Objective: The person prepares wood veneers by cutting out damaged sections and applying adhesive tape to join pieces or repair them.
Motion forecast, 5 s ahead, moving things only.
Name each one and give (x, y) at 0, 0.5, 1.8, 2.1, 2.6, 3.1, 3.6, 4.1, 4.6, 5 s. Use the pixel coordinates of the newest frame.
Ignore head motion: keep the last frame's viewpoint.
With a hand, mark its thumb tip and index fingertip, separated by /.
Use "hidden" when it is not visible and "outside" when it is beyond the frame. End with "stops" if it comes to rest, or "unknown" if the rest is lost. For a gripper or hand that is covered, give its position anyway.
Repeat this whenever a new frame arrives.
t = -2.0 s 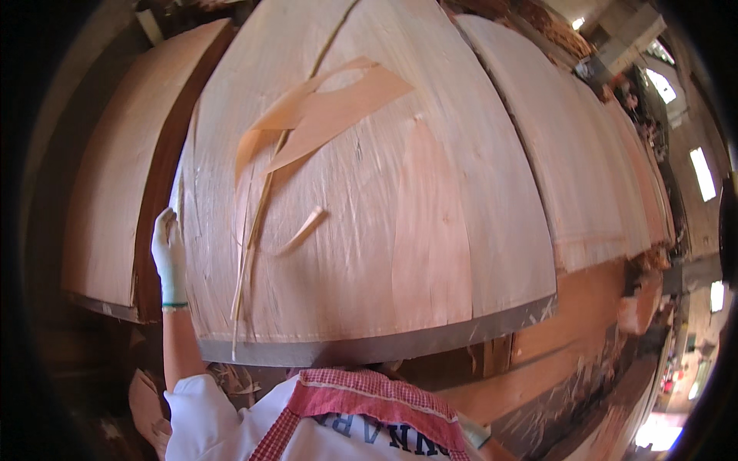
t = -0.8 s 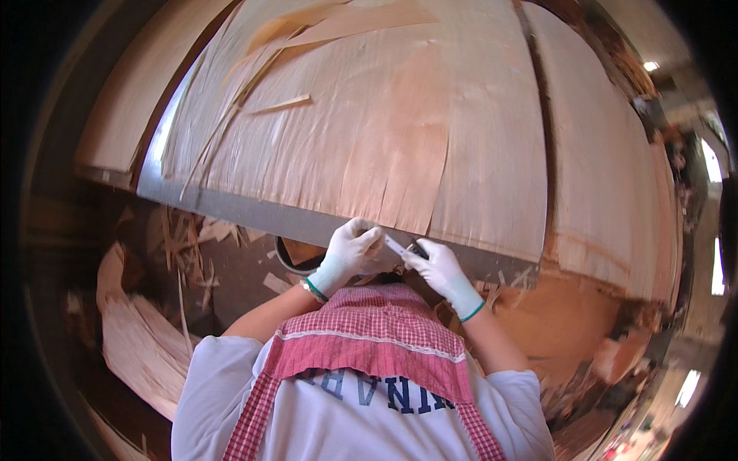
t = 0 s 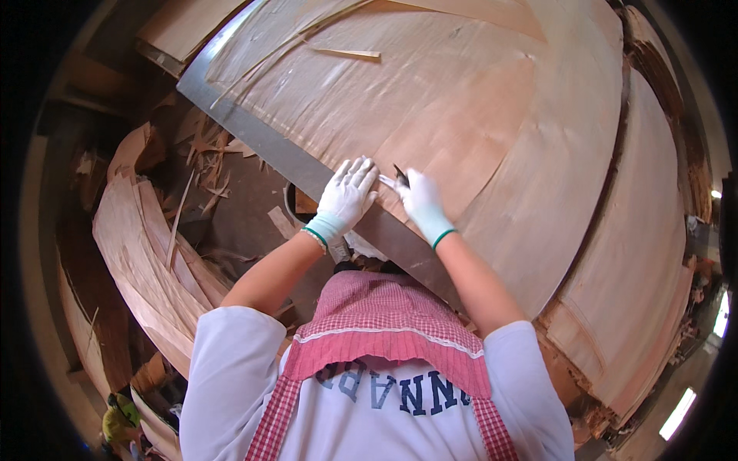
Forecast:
black utility knife: (402, 177) (440, 166) (412, 310) (386, 299) (486, 379) (433, 368) (399, 286) (343, 214) (383, 240) (437, 273)
short white tape strip: (387, 181) (422, 171) (446, 231) stops
long white tape strip: hidden hidden (348, 229) (364, 267) (426, 358) (419, 363) (357, 262) (325, 204) (213, 231) (404, 263)
left hand: (375, 191)/(376, 168) (372, 186)/(375, 167) (357, 245)/(352, 244) (368, 308)/(368, 307) (383, 341)/(382, 334) (415, 364)/(414, 357) (329, 238)/(329, 237) (308, 195)/(305, 191) (91, 257)/(93, 254) (382, 239)/(380, 237)
right hand: (394, 186)/(400, 187) (426, 177)/(433, 177) (398, 302)/(393, 301) (375, 291)/(371, 292) (477, 381)/(480, 374) (432, 367)/(433, 362) (389, 281)/(394, 276) (334, 205)/(336, 203) (293, 213)/(299, 207) (423, 286)/(417, 269)

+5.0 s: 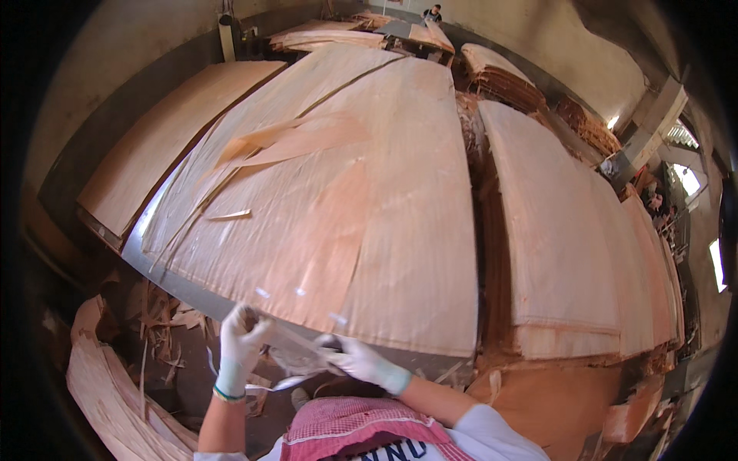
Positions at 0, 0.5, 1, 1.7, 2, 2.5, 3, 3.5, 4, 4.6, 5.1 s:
black utility knife: (330, 343) (350, 273) (365, 225) (391, 215) (381, 166) (390, 170) (406, 239) (383, 246) (374, 207) (348, 251) (647, 322)
long white tape strip: (294, 340) (471, 272) (342, 222) (422, 252) (413, 201) (411, 211) (425, 214) (433, 240) (401, 237) (410, 246) (590, 316)
left hand: (266, 323)/(263, 321) (442, 260)/(436, 249) (322, 209)/(314, 204) (368, 217)/(364, 202) (354, 182)/(351, 183) (370, 177)/(365, 165) (338, 223)/(337, 208) (360, 272)/(357, 255) (361, 247)/(354, 235) (300, 243)/(300, 232) (175, 331)/(169, 323)
right hand: (322, 356)/(314, 347) (499, 263)/(495, 244) (361, 228)/(365, 230) (376, 210)/(381, 213) (377, 169)/(379, 170) (376, 167)/(381, 171) (397, 236)/(401, 238) (373, 252)/(381, 250) (361, 217)/(370, 218) (334, 226)/(340, 233) (643, 308)/(645, 305)

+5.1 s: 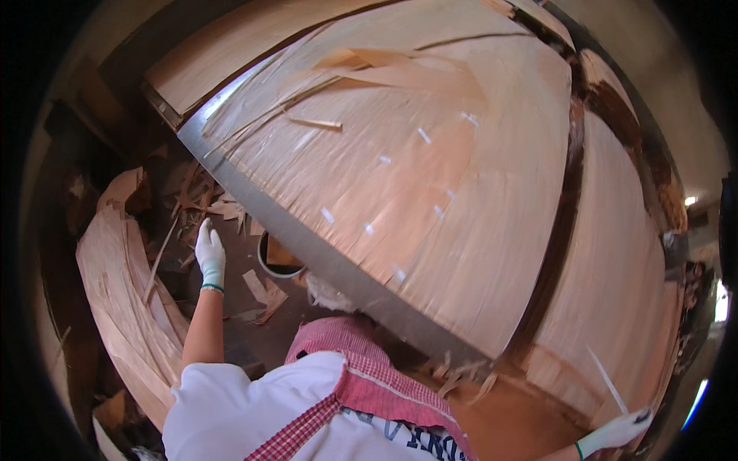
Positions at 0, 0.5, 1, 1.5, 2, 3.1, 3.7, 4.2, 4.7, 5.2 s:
black utility knife: (641, 417) (438, 367) (441, 350) (489, 326) (482, 339) hidden hidden hidden hidden hidden
long white tape strip: (608, 381) (492, 366) (386, 334) (431, 340) (429, 340) (437, 352) hidden hidden hidden hidden
large pale veneer sheet: (404, 127) (404, 127) (401, 127) (398, 120) (411, 127) (390, 140) (390, 140) (356, 126) (350, 122) (318, 112)
forked orange veneer piece: (398, 74) (398, 74) (398, 74) (398, 74) (398, 74) (418, 84) (428, 104) (414, 83) stops
long thin bamboo stick: (317, 89) (317, 89) (342, 86) (364, 77) (381, 98) (359, 103) stops
left hand: (213, 229)/(208, 218) (215, 182)/(212, 172) (218, 171)/(220, 167) (226, 198)/(228, 197) (275, 202)/(282, 206) (265, 208)/(266, 221) (244, 195)/(242, 195) (227, 144)/(228, 142) (231, 144)/(232, 140) (190, 121)/(191, 120)
right hand: (646, 403)/(648, 402) (469, 339)/(465, 339) (471, 326)/(467, 331) (490, 309)/(487, 312) (481, 321)/(478, 324) (495, 384)/(486, 386) (352, 399)/(350, 399) (279, 325)/(265, 325) (255, 310)/(243, 309) (245, 312)/(254, 308)

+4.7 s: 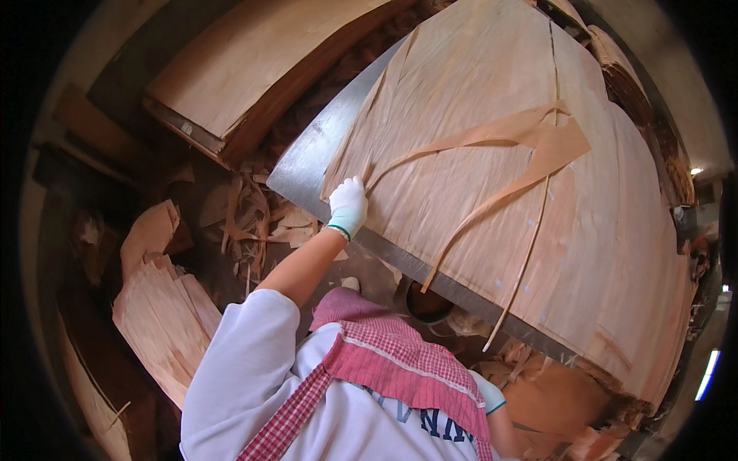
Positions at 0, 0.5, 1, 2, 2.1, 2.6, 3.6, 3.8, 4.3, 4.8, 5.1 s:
black utility knife: hidden hidden (482, 244) (632, 273) (617, 299) (549, 376) (510, 311) (511, 299) (540, 287) (519, 179) (526, 120)
large pale veneer sheet: (484, 167) (466, 162) (511, 151) stops
forked orange veneer piece: (551, 144) (551, 144) (549, 128) (552, 155) (543, 149) (552, 202) (541, 146) (533, 136) (536, 125) (530, 107) (529, 109)
narrow twisted veneer offcut: hidden hidden hidden hidden hidden hidden (504, 165) (503, 165) (498, 165) (510, 120) (510, 120)
left hand: (357, 193)/(356, 187) (281, 160)/(280, 157) (394, 170)/(389, 155) (502, 143)/(496, 148) (515, 153)/(506, 148) (541, 207)/(530, 206) (501, 136)/(495, 128) (499, 136)/(494, 127) (512, 156)/(517, 152) (523, 101)/(529, 96) (525, 95)/(533, 92)
right hand: (455, 370)/(441, 373) (443, 374)/(441, 365) (477, 217)/(484, 228) (636, 248)/(639, 231) (622, 280)/(626, 256) (556, 361)/(563, 343) (502, 308)/(507, 293) (503, 295)/(507, 283) (540, 270)/(539, 274) (518, 171)/(520, 180) (529, 112)/(529, 118)

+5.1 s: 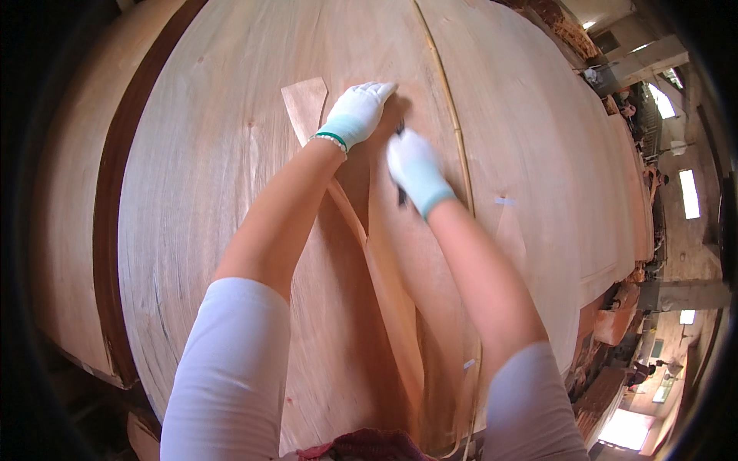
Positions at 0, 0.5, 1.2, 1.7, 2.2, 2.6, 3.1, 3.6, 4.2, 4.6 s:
black utility knife: (400, 156) (385, 233) (444, 134) (428, 182) (433, 345) (463, 299) (621, 203) hidden outside outside
forked orange veneer piece: (398, 196) (398, 196) (398, 196) (398, 196) (398, 196) (398, 196) (526, 200) hidden hidden hidden
narrow twisted veneer offcut: (369, 248) (369, 248) (369, 248) (369, 248) (369, 248) (369, 248) (369, 248) (369, 248) (225, 321) outside
left hand: (378, 101)/(393, 85) (389, 115)/(386, 104) (395, 121)/(400, 77) (380, 116)/(383, 88) (424, 198)/(429, 174) (426, 202)/(425, 175) (429, 203)/(420, 189) (430, 218)/(418, 184) (118, 305)/(115, 292) outside
right hand: (399, 140)/(402, 144) (380, 229)/(390, 234) (444, 140)/(446, 145) (427, 188)/(437, 193) (428, 352)/(434, 357) (443, 309)/(460, 305) (600, 207)/(593, 200) unknown

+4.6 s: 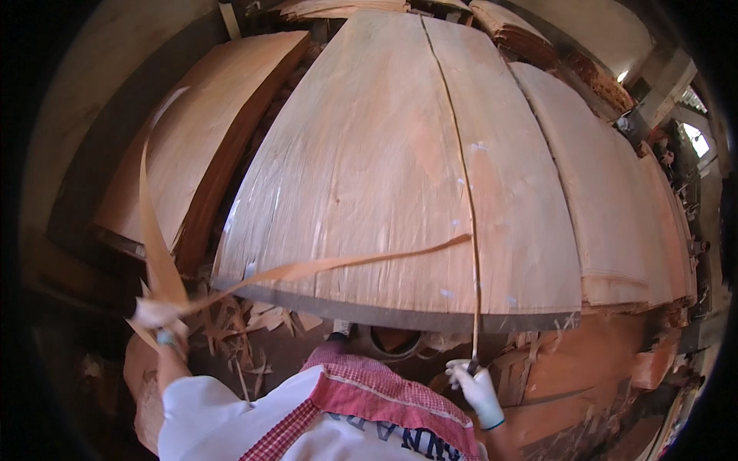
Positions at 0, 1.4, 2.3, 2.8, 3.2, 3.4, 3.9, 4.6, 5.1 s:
black utility knife: (468, 371) (515, 238) (452, 191) (597, 208) (524, 113) (482, 110) (422, 103) (425, 124) (444, 141)
long white tape strip: hidden (525, 282) (476, 253) (553, 246) (514, 114) (475, 114) (451, 121) (418, 131) (438, 145)
left hand: (161, 294)/(159, 293) (503, 238)/(503, 239) (444, 200)/(442, 188) (447, 207)/(444, 191) (422, 131)/(421, 128) (419, 119)/(418, 117) (419, 117)/(415, 107) (414, 140)/(405, 119) (411, 147)/(414, 137)
right hand: (454, 368)/(450, 368) (506, 242)/(506, 240) (448, 198)/(455, 197) (593, 195)/(587, 203) (520, 115)/(520, 111) (477, 113)/(480, 114) (418, 111)/(423, 114) (418, 129)/(423, 133) (435, 140)/(442, 147)

